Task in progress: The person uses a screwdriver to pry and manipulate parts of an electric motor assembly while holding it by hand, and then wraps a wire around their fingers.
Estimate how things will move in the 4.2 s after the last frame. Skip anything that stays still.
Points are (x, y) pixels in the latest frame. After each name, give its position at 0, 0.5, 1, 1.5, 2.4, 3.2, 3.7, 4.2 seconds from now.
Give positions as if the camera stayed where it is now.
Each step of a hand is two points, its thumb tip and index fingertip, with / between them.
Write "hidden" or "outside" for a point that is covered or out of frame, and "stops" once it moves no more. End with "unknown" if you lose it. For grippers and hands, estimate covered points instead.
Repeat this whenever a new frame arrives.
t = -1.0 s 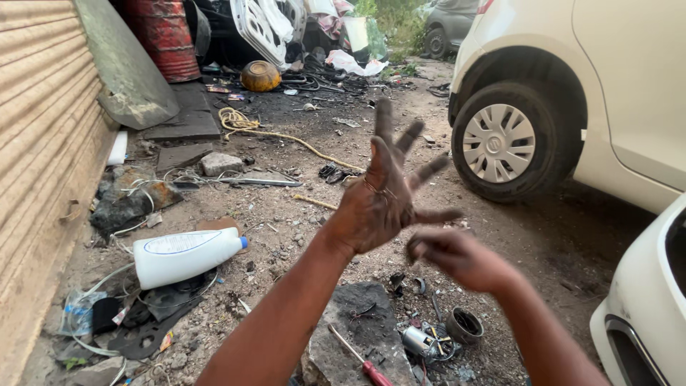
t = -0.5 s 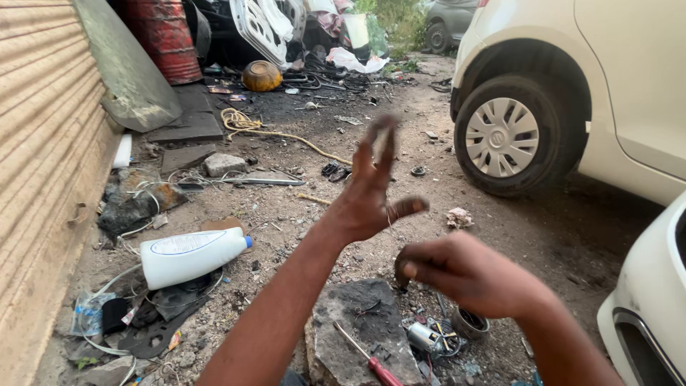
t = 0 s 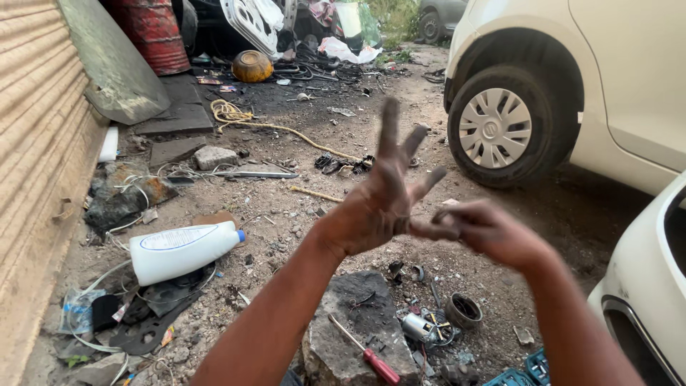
thin copper wire: (392, 214) (384, 217) (387, 226) (382, 208) (394, 228) (379, 207) (362, 207) (384, 233)
left hand: (381, 174)/(390, 98) (423, 232)/(398, 116) (373, 204)/(382, 101) (428, 214)/(379, 114) (437, 254)/(428, 144) (417, 255)/(364, 103) (418, 201)/(335, 106) (411, 237)/(360, 104)
right hand: (440, 220)/(435, 234) (420, 236)/(415, 254) (416, 229)/(412, 239) (410, 277)/(408, 288) (421, 254)/(428, 275) (411, 279)/(423, 295) (419, 261)/(422, 275) (409, 250)/(403, 261)

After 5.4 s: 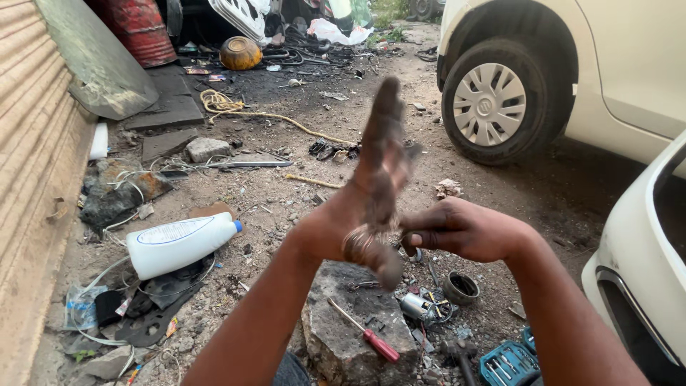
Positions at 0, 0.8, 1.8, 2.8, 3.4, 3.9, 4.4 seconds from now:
thin copper wire: (368, 239) (360, 238) (367, 220) (362, 240) (373, 231) (355, 209) (359, 232)
left hand: (389, 287)/(362, 96) (399, 255)/(405, 151) (397, 262)/(350, 106) (389, 233)/(364, 109) (414, 243)/(396, 144) (390, 211)/(328, 105) (390, 259)/(361, 106)
right hand: (411, 242)/(403, 247) (418, 225)/(415, 236) (408, 257)/(401, 268) (422, 220)/(417, 228) (400, 247)/(401, 256) (394, 235)/(396, 248) (409, 217)/(410, 230)

